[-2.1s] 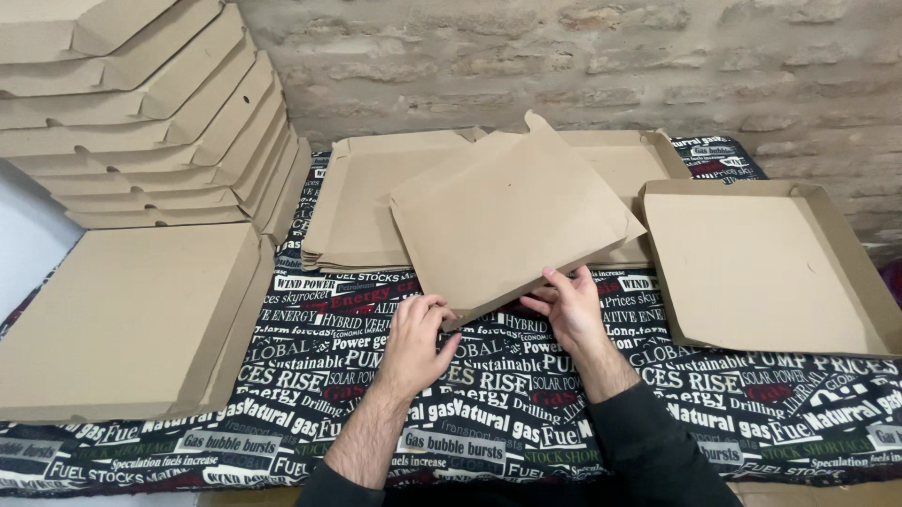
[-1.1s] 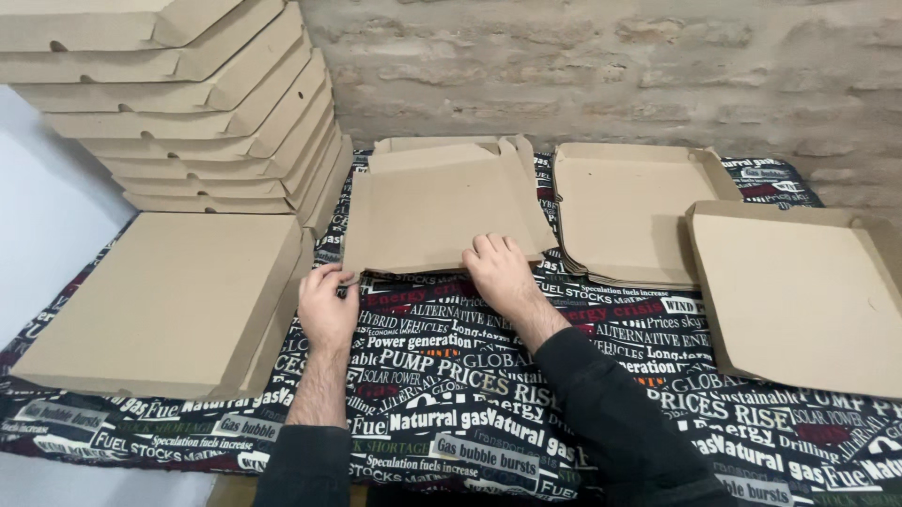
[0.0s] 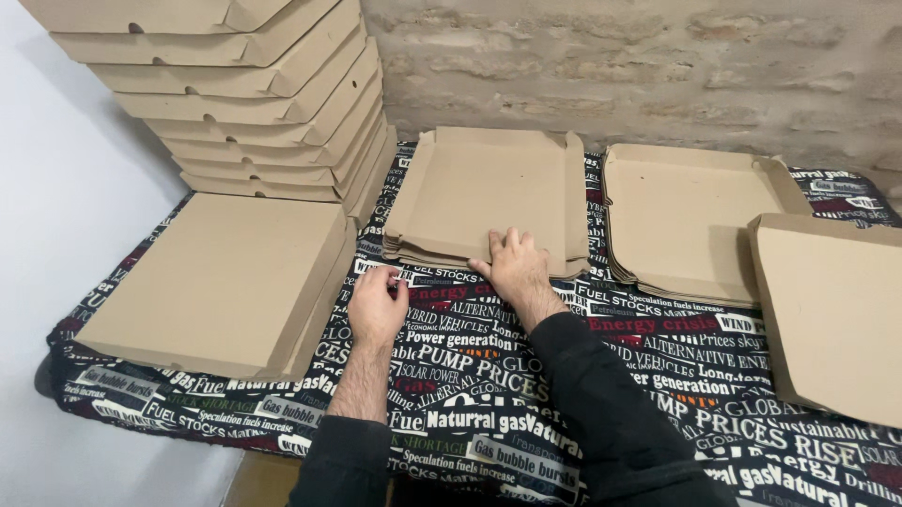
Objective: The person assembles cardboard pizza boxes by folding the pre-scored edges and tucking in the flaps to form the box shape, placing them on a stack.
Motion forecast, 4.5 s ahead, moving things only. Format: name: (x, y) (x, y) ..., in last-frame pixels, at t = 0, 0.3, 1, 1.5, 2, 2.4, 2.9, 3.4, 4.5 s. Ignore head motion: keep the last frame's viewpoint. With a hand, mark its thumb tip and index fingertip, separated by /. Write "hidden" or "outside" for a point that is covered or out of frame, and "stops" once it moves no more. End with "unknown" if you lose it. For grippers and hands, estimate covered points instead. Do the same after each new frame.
notched cardboard pizza box lid: (846, 318) (846, 318) (846, 318) (869, 325) (866, 334) (883, 291) (707, 205) (663, 236) (641, 216)
left hand: (403, 284)/(397, 275) (406, 284)/(401, 278) (488, 299)/(485, 295) (774, 388)/(738, 331) (746, 348)/(716, 334) (725, 339)/(716, 330) (589, 296)/(560, 267) (566, 320)/(566, 317) (535, 295)/(511, 262)
right hand: (469, 259)/(494, 236) (468, 262)/(494, 235) (876, 356)/(897, 353) outside outside outside (705, 294)/(710, 285) (671, 296)/(675, 290) (808, 343)/(718, 252)

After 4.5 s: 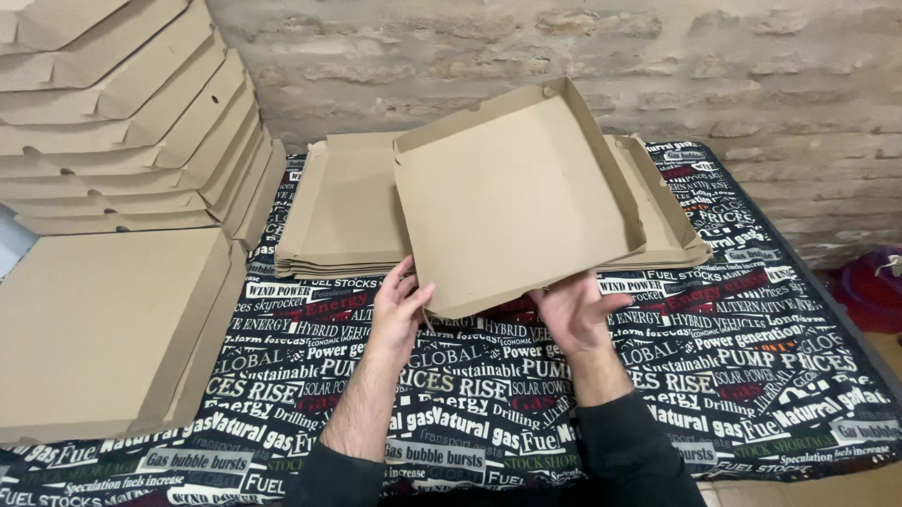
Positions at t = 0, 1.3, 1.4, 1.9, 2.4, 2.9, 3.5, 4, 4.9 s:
notched cardboard pizza box lid: (513, 199) (532, 216) (532, 211) (540, 212) (526, 247) (506, 264) (522, 215) (537, 216) (509, 237)
left hand: (431, 288)/(408, 259) (491, 327)/(478, 320) (488, 326)/(481, 322) (447, 292)/(418, 268) (415, 297)/(407, 270) (323, 270)/(393, 268) (490, 332)/(475, 323) (474, 330)/(466, 322) (392, 281)/(390, 260)
right hand: (642, 290)/(577, 222) (551, 273)/(564, 259) (546, 270)/(561, 256) (561, 274)/(572, 263) (673, 259)/(600, 226) (615, 261)/(600, 268) (562, 271)/(564, 261) (573, 269)/(574, 258) (671, 257)/(601, 237)

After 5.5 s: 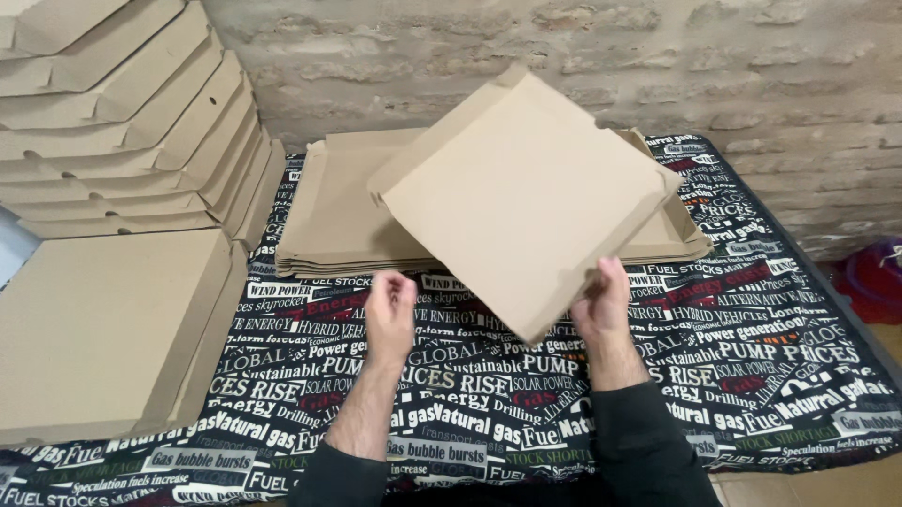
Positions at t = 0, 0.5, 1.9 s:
notched cardboard pizza box lid: (521, 201) (527, 202) (601, 197)
left hand: (410, 281)/(408, 283) (492, 331)/(484, 325) (481, 325)/(479, 314)
right hand: (600, 245)/(595, 239) (555, 263)/(565, 255) (605, 262)/(600, 268)

